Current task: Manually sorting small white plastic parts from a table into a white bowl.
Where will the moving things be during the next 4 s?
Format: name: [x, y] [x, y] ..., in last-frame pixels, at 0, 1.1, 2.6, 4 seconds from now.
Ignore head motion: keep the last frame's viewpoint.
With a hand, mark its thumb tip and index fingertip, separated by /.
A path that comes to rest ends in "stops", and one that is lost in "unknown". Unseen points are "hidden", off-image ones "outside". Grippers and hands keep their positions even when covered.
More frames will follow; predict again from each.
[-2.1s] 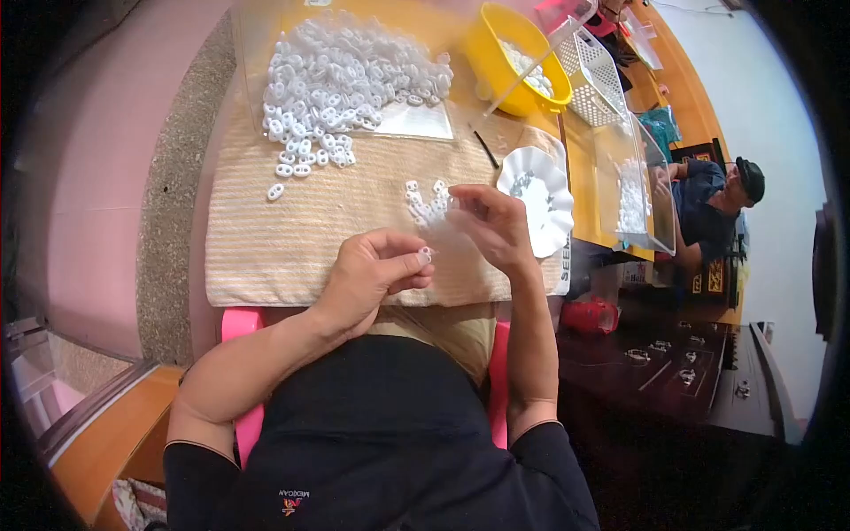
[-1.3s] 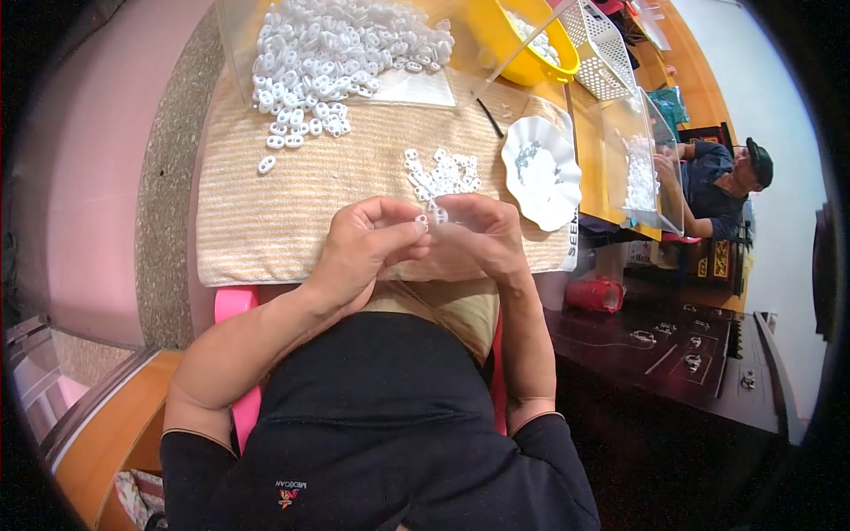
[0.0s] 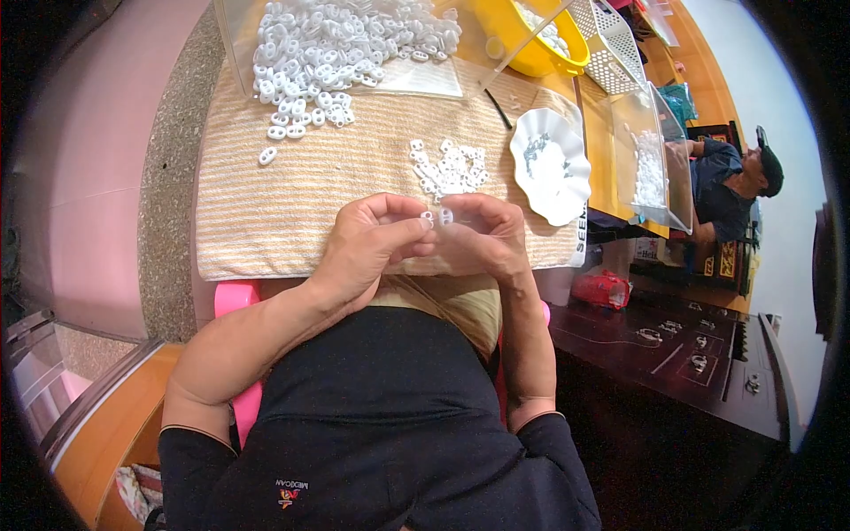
left hand: [423, 221]/[423, 211] [425, 223]/[425, 216] [433, 222]/[432, 215] [437, 229]/[434, 229]
right hand: [445, 230]/[444, 202] [440, 235]/[437, 207] [445, 231]/[440, 206] [463, 222]/[468, 211]

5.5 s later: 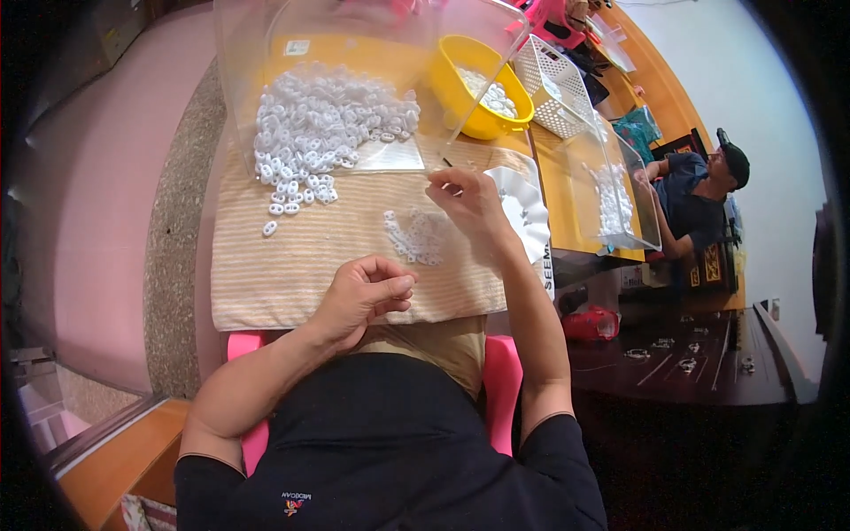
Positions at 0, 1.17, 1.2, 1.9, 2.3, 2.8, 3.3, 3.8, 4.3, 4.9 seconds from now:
tiny metal spring: hidden hidden hidden hidden hidden hidden hidden [506, 237] [444, 258] [411, 272]
right hand: [435, 189]/[436, 180] [435, 225]/[434, 218] [436, 224]/[434, 217] [408, 267]/[403, 265] [408, 264]/[409, 264] [488, 243]/[490, 237] [527, 236]/[523, 230] [513, 236]/[513, 231] [450, 261]/[447, 259] [422, 276]/[420, 272]

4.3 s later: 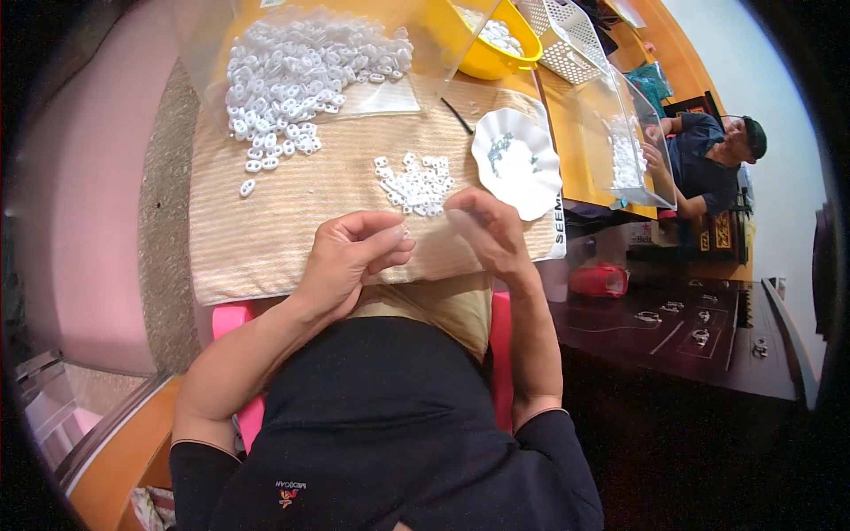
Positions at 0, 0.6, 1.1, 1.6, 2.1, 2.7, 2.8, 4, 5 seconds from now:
tiny metal spring: [445, 210] [408, 227] [406, 231] [408, 233] [401, 232] [403, 229] [402, 230] hidden hidden
right hand: [452, 213]/[449, 211] [421, 231]/[418, 226] [418, 235]/[418, 233] [417, 235]/[416, 233] [409, 235]/[409, 232] [411, 232]/[409, 231] [410, 232]/[407, 232] [349, 101]/[352, 95] [374, 89]/[380, 90]

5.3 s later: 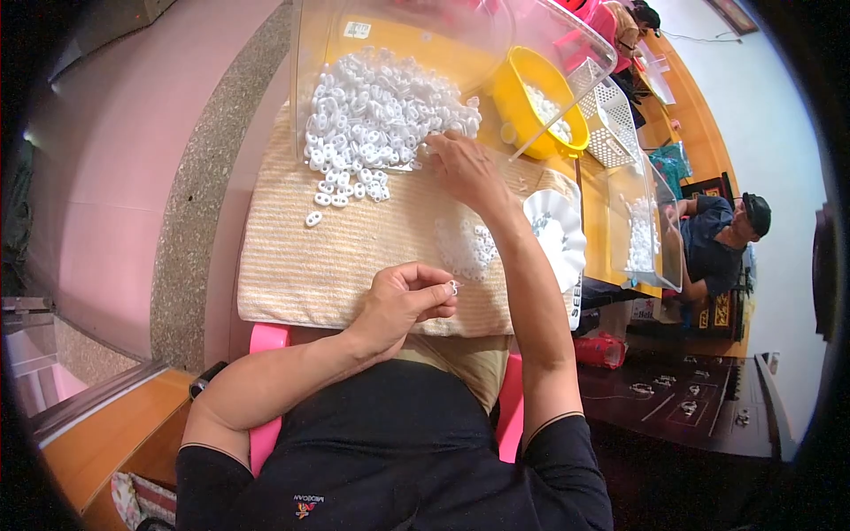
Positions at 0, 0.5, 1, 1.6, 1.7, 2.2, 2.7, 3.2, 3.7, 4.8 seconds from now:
small white plastic insert: hidden hidden [452, 285] [452, 284] [452, 284] [452, 283] [447, 275] [443, 267] [442, 268] [444, 280]
white oval two-hole plastic shell: hidden hidden [449, 163] [475, 203] [471, 203] [458, 199] [465, 226] [463, 281] [448, 288] [461, 281]
right hand: [443, 155]/[438, 148] [445, 159]/[444, 153] [449, 171]/[453, 169] [477, 210]/[481, 209] [475, 207]/[479, 204] [461, 202]/[464, 193] [479, 233]/[474, 220] [468, 282]/[466, 278] [449, 298]/[446, 278] [458, 293]/[458, 268]

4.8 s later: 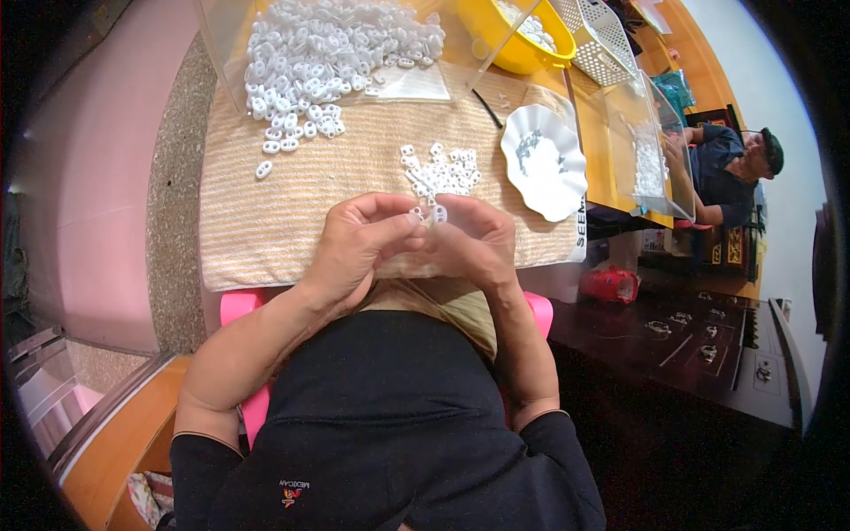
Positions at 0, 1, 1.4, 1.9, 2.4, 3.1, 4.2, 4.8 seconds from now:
small white plastic insert: [416, 214] [420, 222] [423, 224] [426, 225] [427, 228] [429, 233] [429, 236] [430, 240]
white oval two-hole plastic shell: [440, 214] [435, 219] [433, 224] [435, 225] [436, 228] [437, 232] [437, 236] [438, 240]
left hand: [413, 217]/[416, 206] [418, 223]/[421, 216] [420, 225]/[423, 218] [421, 228]/[423, 223] [422, 230]/[425, 225] [426, 233]/[429, 232] [426, 239]/[427, 237] [428, 241]/[421, 239]
right hand: [437, 228]/[435, 200] [435, 232]/[433, 205] [434, 237]/[430, 210] [436, 236]/[431, 210] [437, 238]/[431, 211] [438, 247]/[430, 221] [440, 246]/[431, 227] [435, 252]/[431, 233]

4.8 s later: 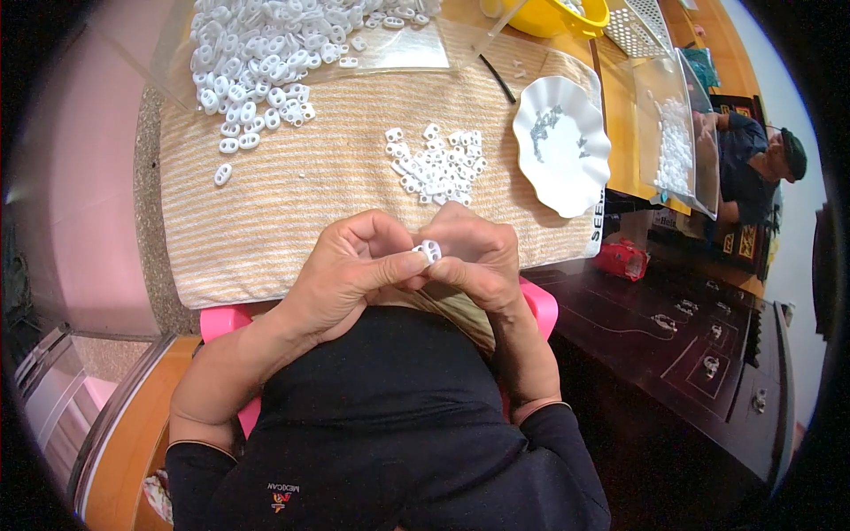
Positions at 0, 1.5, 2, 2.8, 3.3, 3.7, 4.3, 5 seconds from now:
white oval two-hole plastic shell: [430, 252] [458, 240] [614, 12] hidden hidden hidden hidden hidden
left hand: [418, 256]/[410, 251] [418, 252]/[420, 249] [407, 234]/[409, 232] [415, 236]/[416, 234] [416, 238]/[415, 236] [416, 237]/[416, 236] [416, 237]/[418, 235] [412, 232]/[414, 230]
right hand: [426, 267]/[422, 242] [454, 248]/[458, 232] [615, 16]/[615, 11] [427, 76]/[428, 60] [403, 33]/[403, 27] [399, 34]/[404, 30] [388, 41]/[382, 30] [406, 90]/[400, 72]

